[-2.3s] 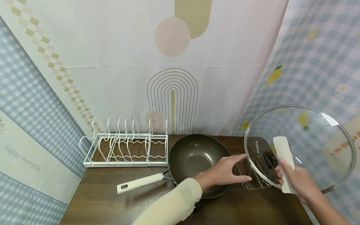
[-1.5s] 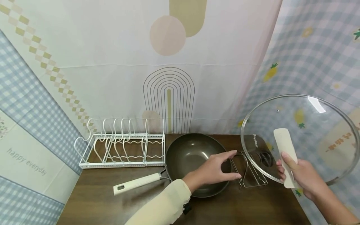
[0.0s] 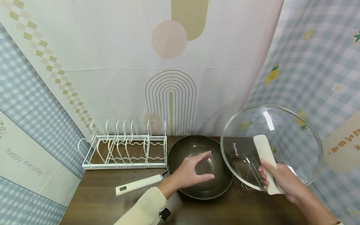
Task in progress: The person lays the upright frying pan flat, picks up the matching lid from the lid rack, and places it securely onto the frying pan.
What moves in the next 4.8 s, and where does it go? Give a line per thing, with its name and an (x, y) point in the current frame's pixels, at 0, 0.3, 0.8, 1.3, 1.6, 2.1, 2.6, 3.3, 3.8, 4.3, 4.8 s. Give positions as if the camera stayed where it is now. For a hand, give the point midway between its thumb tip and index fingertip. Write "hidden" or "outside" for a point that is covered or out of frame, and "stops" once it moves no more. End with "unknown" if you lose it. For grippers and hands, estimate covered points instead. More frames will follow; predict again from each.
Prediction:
glass pan lid with cream handle: (272, 149) (264, 149) (254, 153) (248, 155) (243, 155) (236, 156) (230, 157) (221, 159) (214, 160) (211, 163) (208, 165)
left hand: (214, 164) (209, 164) (203, 164) (197, 164) (191, 164) (182, 166) (172, 167) (163, 169) (160, 172) (159, 175) (159, 176)
right hand: (261, 168) (256, 168) (250, 169) (245, 168) (242, 168) (234, 168) (230, 169) (222, 170) (216, 170) (212, 173) (209, 173)

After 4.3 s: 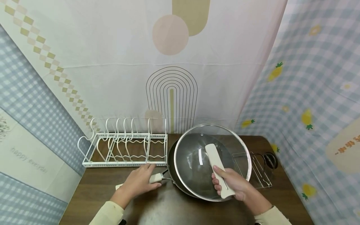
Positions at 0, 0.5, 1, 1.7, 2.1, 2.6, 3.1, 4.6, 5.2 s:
glass pan lid with cream handle: (213, 162) (209, 164) (207, 164) (205, 164) (204, 164) stops
left hand: (160, 174) (160, 175) (161, 177) (160, 181) stops
right hand: (214, 172) (211, 173) (209, 171) (207, 169) (206, 168) (205, 168) stops

